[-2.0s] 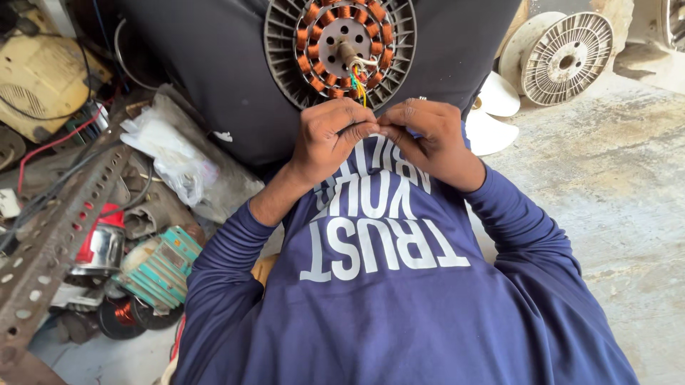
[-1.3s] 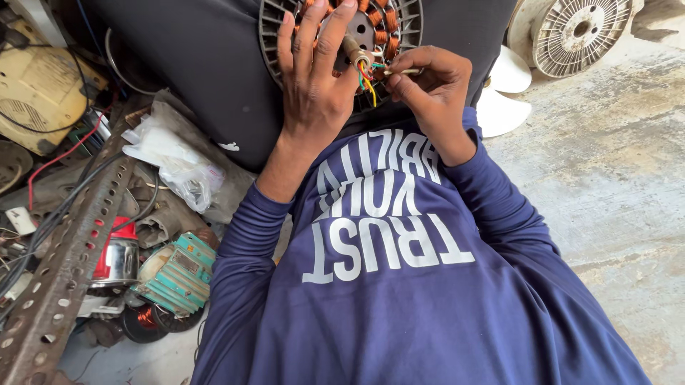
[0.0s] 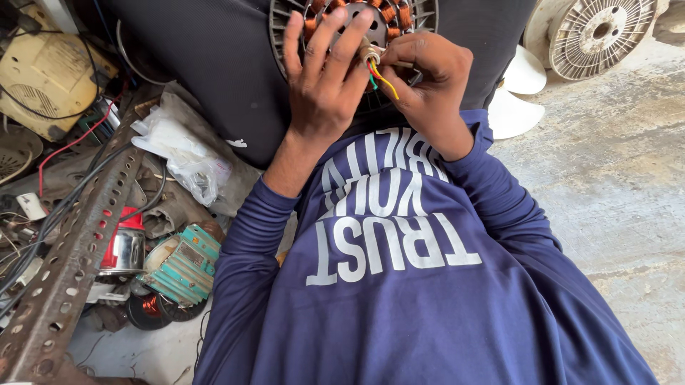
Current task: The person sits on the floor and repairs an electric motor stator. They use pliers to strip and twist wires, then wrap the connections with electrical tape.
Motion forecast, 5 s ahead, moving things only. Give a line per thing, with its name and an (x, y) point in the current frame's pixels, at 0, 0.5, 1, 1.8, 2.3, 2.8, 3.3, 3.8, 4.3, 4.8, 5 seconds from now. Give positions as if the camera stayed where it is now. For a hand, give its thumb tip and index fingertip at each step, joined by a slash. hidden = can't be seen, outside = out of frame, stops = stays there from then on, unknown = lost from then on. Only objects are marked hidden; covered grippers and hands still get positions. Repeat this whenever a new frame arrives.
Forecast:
copper-wound motor stator with lead wires: (362, 24) (364, 28) (362, 30) (364, 29) (366, 35) (362, 39) (357, 51) (340, 48) (325, 52) (326, 59) (326, 63)
short white insulation sleeve: (400, 64) (382, 55) (387, 60) hidden hidden hidden hidden hidden hidden hidden hidden
left hand: (367, 55)/(362, 58) (370, 50)/(376, 33) (365, 50)/(373, 31) (386, 76)/(388, 64) (385, 72)/(384, 69) (379, 75)/(381, 69) (367, 86)/(367, 82) (359, 79)/(365, 71) (355, 79)/(364, 70) (361, 76)/(364, 73) (360, 75)/(362, 71)
right hand: (388, 64)/(393, 61) (383, 62)/(388, 58) (408, 65)/(412, 61) (392, 81)/(395, 79) (393, 76)/(399, 73) (403, 75)/(411, 68) (404, 32)/(411, 21) (383, 85)/(386, 72) (386, 91)/(379, 87) (382, 81)/(374, 75) (377, 87)/(370, 81)

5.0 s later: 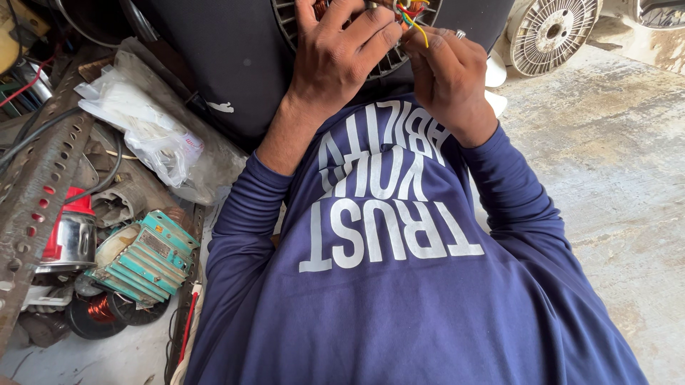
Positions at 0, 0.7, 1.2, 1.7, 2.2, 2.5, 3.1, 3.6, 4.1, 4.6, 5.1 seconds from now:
copper-wound motor stator with lead wires: (370, 5) (375, 4) outside (363, 3) outside outside outside outside outside outside outside
right hand: (410, 44)/(408, 34) (412, 36)/(416, 29) (404, 34)/(417, 40) (404, 32)/(411, 38) (399, 39)/(398, 34) (404, 42)/(397, 47) (411, 41)/(408, 41) (407, 46)/(405, 51) (416, 44)/(411, 47) (405, 66)/(413, 43) (405, 45)/(407, 47)

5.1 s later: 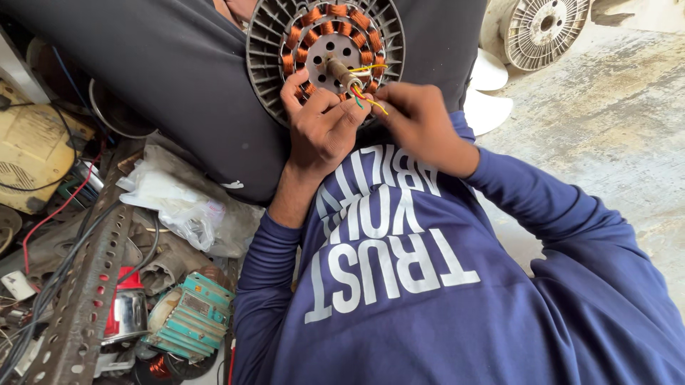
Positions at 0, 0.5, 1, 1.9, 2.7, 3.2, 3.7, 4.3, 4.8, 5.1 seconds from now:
left hand: (365, 100)/(366, 101) (363, 98)/(367, 99) (367, 100)/(372, 99) (365, 98)/(371, 96) (366, 94)/(369, 96) (354, 98)/(362, 94) (359, 107)/(367, 94) (351, 87)/(351, 89) (344, 81)/(349, 81) (337, 87)/(337, 89)
right hand: (378, 104)/(382, 101) (378, 96)/(380, 110) (385, 107)/(381, 109) (380, 107)/(384, 107) (381, 103)/(383, 100) (384, 91)/(375, 98) (364, 90)/(363, 88) (370, 85)/(372, 88) (365, 83)/(371, 84) (357, 99)/(368, 75)

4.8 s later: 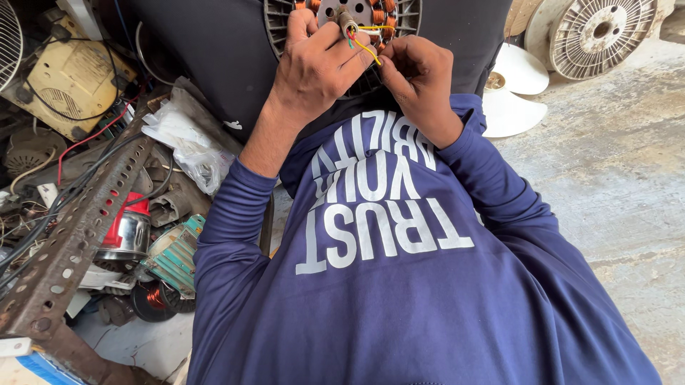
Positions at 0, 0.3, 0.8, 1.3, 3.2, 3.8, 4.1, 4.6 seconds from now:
copper-wound motor stator with lead wires: (346, 15) (345, 11) (352, 9) (352, 13) (353, 28) (339, 24) (339, 26) (339, 47)
left hand: (357, 47)/(363, 49) (348, 51)/(348, 52) (348, 26)/(349, 13) (357, 19)/(350, 8) unknown
right hand: (382, 56)/(387, 58) (367, 68)/(382, 44) (358, 54)/(367, 46) (362, 66)/(372, 51) (356, 50)/(360, 36) (357, 63)/(345, 42) (354, 69)/(345, 47) (356, 90)/(341, 61)

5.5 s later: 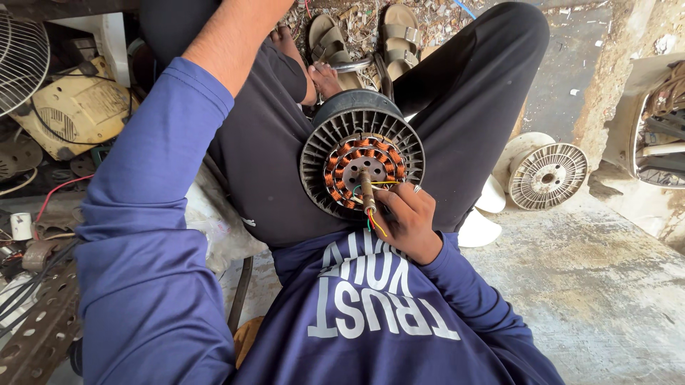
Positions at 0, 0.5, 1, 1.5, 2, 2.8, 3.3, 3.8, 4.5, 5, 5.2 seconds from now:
white insulation sleeve piece: hidden hidden outside outside outside outside outside outside outside outside (361, 33)
right hand: (370, 202)/(376, 195) (445, 140)/(447, 140) outside unknown

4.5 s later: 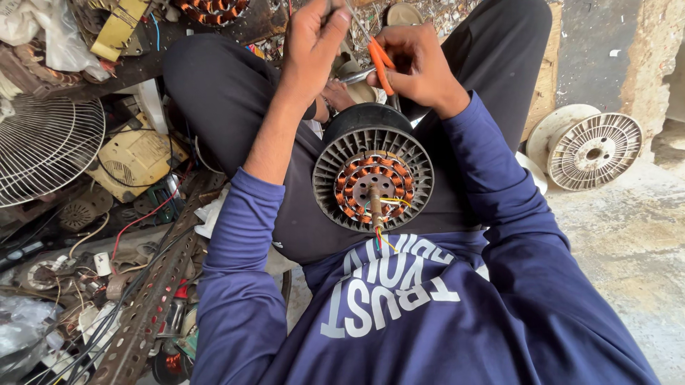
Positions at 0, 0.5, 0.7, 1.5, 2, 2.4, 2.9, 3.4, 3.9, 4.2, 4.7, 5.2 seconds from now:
copper-wound motor stator with lead wires: (375, 188) (375, 188) (375, 188) (375, 188) (382, 178) (381, 166) stops
white insulation sleeve piece: (332, 18) (324, 31) (332, 81) (389, 272) (443, 231) (437, 216) (431, 215) (420, 215) (411, 218) (405, 222) (407, 217) (407, 213)
left hand: (342, 12)/(347, 21) (309, 18)/(315, 31) (313, 75)/(326, 77) (380, 275)/(379, 274) (384, 221)/(387, 210) (399, 203)/(401, 193) (397, 206)/(395, 198) (397, 204)/(395, 194) (392, 201)/(393, 197) (391, 204)/(385, 200) (394, 203)/(395, 195) (387, 200)/(379, 197)

